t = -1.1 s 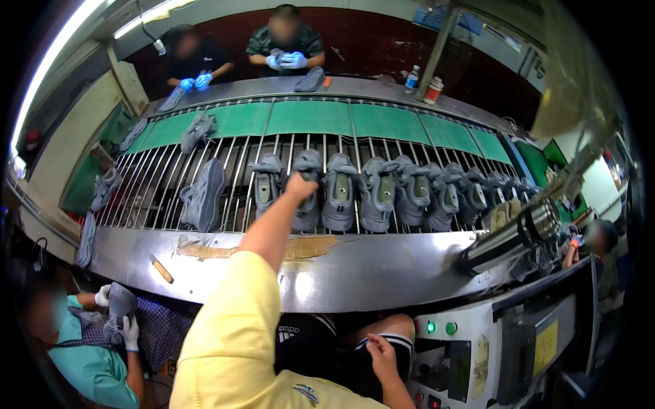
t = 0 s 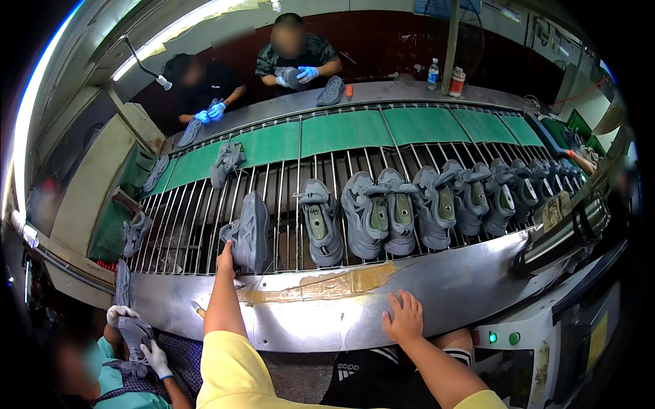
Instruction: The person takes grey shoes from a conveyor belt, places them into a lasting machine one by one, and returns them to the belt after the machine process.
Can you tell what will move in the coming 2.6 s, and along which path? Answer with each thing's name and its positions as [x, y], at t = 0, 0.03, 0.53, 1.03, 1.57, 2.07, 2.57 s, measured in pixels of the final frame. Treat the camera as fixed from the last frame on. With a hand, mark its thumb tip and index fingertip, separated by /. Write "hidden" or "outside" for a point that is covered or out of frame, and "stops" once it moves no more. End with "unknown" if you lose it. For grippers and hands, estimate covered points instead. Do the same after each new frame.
grey sneaker: [249, 232] [247, 233] [257, 233] [317, 343] outside hidden hidden
left hand: [231, 240]/[233, 249] [229, 239]/[233, 246] [242, 239]/[245, 239] [283, 373]/[294, 358] outside [340, 296]/[343, 312] [392, 310]/[393, 317]
right hand: [387, 314]/[392, 296] [386, 314]/[392, 296] [382, 313]/[388, 295] [358, 356]/[361, 321] outside unknown

